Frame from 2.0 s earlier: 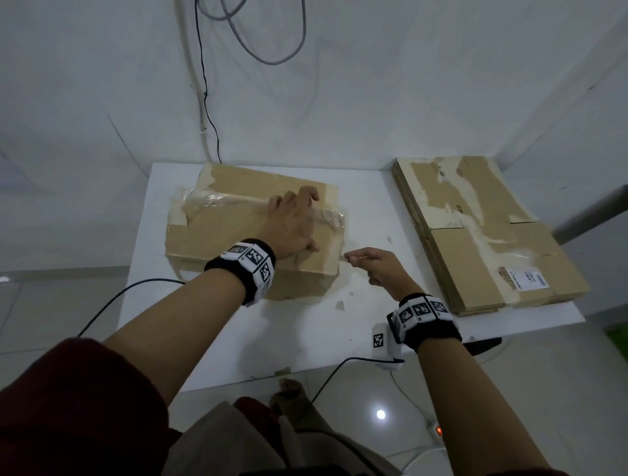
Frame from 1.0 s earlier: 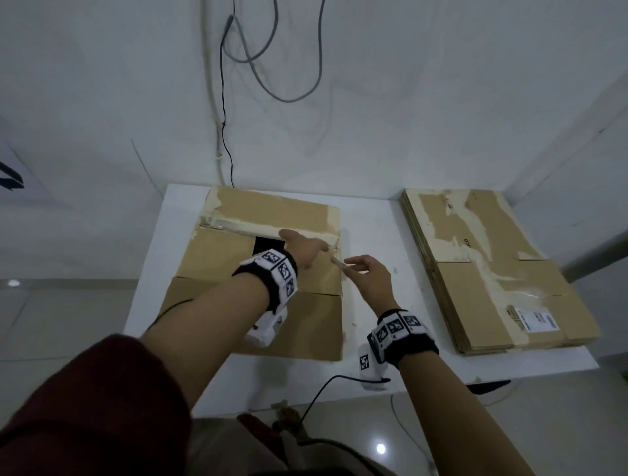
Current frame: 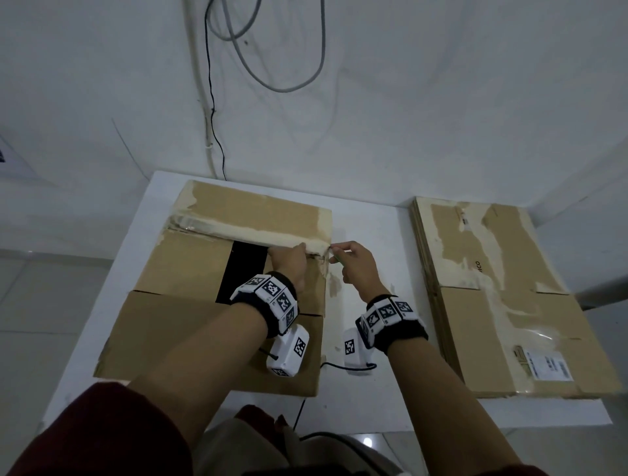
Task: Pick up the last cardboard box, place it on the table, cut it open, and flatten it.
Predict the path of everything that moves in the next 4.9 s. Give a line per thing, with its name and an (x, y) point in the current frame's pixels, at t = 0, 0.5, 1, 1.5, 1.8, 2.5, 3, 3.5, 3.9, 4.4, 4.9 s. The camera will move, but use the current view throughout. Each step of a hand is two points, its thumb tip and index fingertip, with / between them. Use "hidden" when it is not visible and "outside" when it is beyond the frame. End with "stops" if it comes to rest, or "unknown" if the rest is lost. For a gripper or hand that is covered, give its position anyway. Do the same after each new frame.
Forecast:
taped brown cardboard box: (234, 280) (235, 281) (240, 276) (252, 268) (252, 268) (241, 264) (239, 268) (227, 262) (210, 251) (220, 260) (239, 266)
green-handled cutter knife: (334, 253) (335, 261) (366, 290) (361, 318) (358, 334) stops
left hand: (305, 244)/(290, 251) (303, 252)/(287, 249) (304, 217)/(293, 219) (247, 201)/(230, 161) (253, 231)/(226, 177) (124, 200)/(100, 171) (159, 270)/(158, 240) (105, 245)/(95, 240) (153, 244)/(177, 266) (119, 229)/(124, 248) (268, 251)/(225, 201)
right hand: (338, 248)/(334, 250) (340, 258)/(341, 266) (367, 292)/(365, 292) (324, 234)/(338, 214) (260, 224)/(305, 192) (367, 251)/(380, 227) (308, 290)/(328, 269) (240, 330)/(269, 320) (234, 238)/(263, 246) (289, 241)/(297, 259) (297, 239)/(297, 258)

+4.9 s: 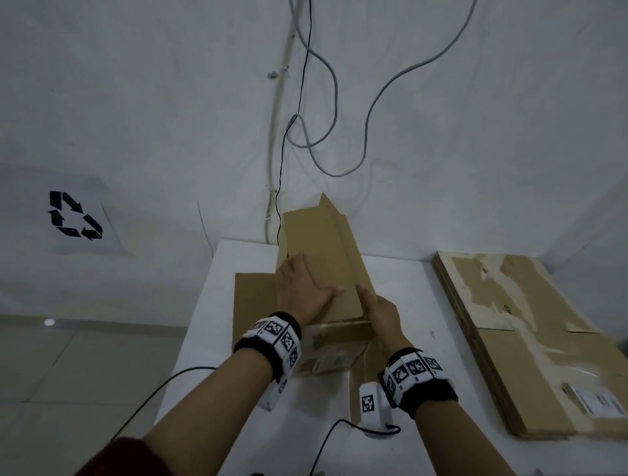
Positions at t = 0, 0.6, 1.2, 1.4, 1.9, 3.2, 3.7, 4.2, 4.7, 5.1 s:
taped brown cardboard box: (316, 304) (316, 302) (319, 303) (317, 298) (321, 297) (314, 321) (308, 325) (300, 323) (293, 331) (291, 332)
left hand: (344, 288)/(306, 253) (280, 298)/(261, 297) (298, 241)/(265, 252) (286, 241)/(246, 233) (345, 306)/(300, 246) (283, 293)/(275, 295) (268, 284)/(275, 252) (328, 278)/(319, 268) (300, 279)/(298, 277) (292, 281)/(294, 281)
right hand: (362, 280)/(357, 299) (347, 289)/(354, 287) (349, 295)/(357, 290) (349, 296)/(356, 290) (358, 267)/(363, 264) (342, 303)/(345, 281) (321, 311)/(344, 276) (348, 286)/(338, 280) (334, 269)/(318, 304) (326, 277)/(326, 304)

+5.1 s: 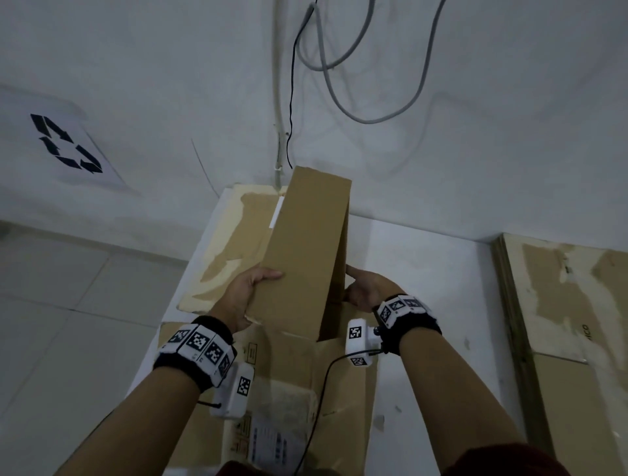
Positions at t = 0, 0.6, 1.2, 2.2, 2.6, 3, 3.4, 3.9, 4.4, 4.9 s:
taped brown cardboard box: (280, 329) (301, 334) (295, 335) (294, 335) (294, 334) (295, 335) (297, 325) (297, 331) (296, 337) (296, 337)
left hand: (282, 274)/(289, 269) (313, 274)/(325, 258) (305, 337)/(295, 305) (264, 409)/(260, 372) (264, 410)/(261, 371) (281, 341)/(276, 315) (292, 262)/(286, 244) (292, 249)/(285, 229) (256, 288)/(248, 267) (248, 292)/(223, 277)
right hand: (338, 260)/(336, 289) (406, 282)/(403, 281) (342, 336)/(349, 309) (309, 406)/(321, 372) (308, 409)/(323, 375) (312, 346)/(332, 318) (324, 267)/(337, 248) (328, 253)/(339, 235) (354, 308)/(366, 289) (358, 314)/(379, 299)

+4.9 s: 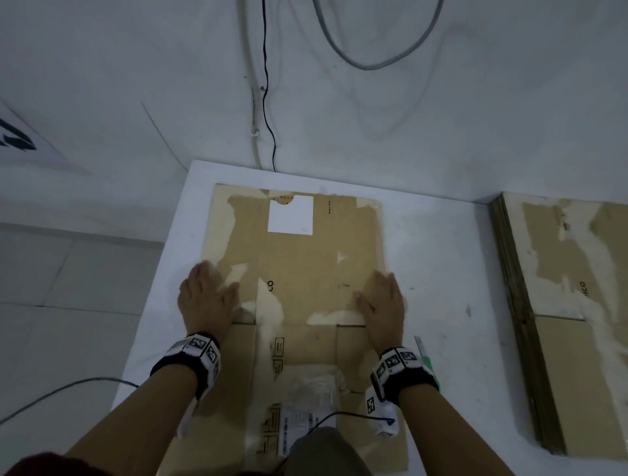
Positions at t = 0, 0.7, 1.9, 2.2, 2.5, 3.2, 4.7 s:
taped brown cardboard box: (294, 324) (292, 358) outside outside (623, 332) (611, 322) outside
left hand: (235, 282)/(205, 267) (214, 333)/(202, 325) (567, 312)/(543, 299) (605, 312)/(573, 300) (562, 304)/(528, 293) (594, 290)/(506, 294) outside/(560, 301)
right hand: (358, 293)/(378, 274) (383, 342)/(393, 329) outside outside outside outside outside

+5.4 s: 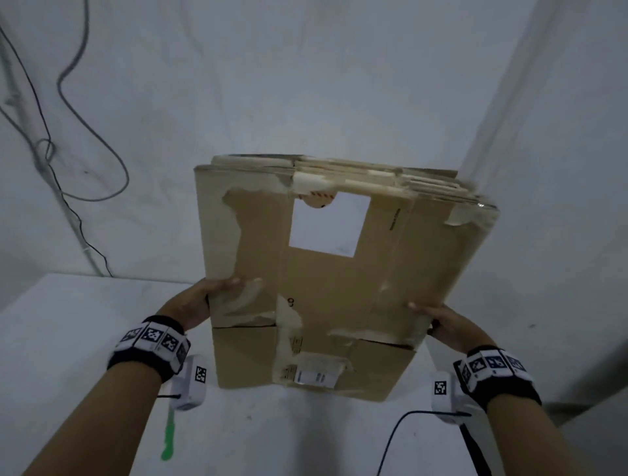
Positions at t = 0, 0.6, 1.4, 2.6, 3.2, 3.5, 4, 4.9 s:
taped brown cardboard box: (329, 290) (330, 283) (334, 310) outside outside outside outside outside
stack of flattened cardboard boxes: (343, 169) (345, 169) (347, 190) hidden hidden hidden hidden hidden
left hand: (243, 286)/(258, 279) (259, 280)/(256, 263) (247, 315)/(248, 289) outside outside outside outside outside
right hand: (407, 307)/(402, 292) (401, 300)/(402, 284) (400, 351)/(401, 316) outside outside outside outside outside

